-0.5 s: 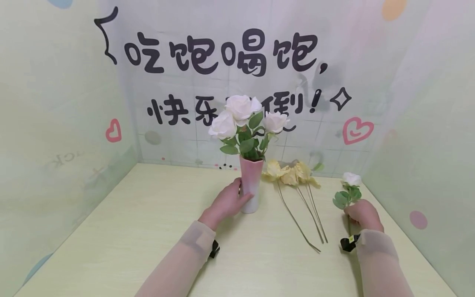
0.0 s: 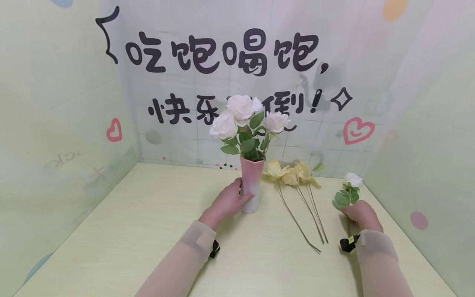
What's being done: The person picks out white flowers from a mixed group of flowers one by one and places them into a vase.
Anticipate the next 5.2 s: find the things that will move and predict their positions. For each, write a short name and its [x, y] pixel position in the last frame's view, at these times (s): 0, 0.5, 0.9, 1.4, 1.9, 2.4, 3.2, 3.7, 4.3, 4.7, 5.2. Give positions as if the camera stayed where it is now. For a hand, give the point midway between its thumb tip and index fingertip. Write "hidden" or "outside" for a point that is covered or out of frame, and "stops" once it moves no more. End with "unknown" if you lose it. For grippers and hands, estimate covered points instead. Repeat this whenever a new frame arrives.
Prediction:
white rose with leafy green stem: hidden hidden [343, 186] [334, 166] [333, 153] [328, 148] [313, 143] [314, 127] [308, 90] [291, 97] [265, 115]

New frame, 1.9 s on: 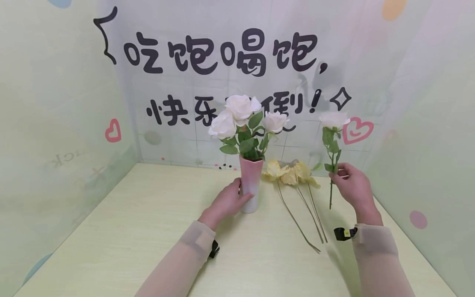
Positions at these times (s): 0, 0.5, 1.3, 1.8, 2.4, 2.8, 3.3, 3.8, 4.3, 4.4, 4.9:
white rose with leafy green stem: [332, 153] [328, 149] [313, 144] [314, 129] [309, 92] [291, 99] [265, 117] [260, 133] [258, 135] [258, 135] hidden
right hand: [324, 170] [313, 170] [301, 168] [300, 157] [286, 126] [268, 131] [254, 147] [254, 152] [252, 154] [252, 155] unknown

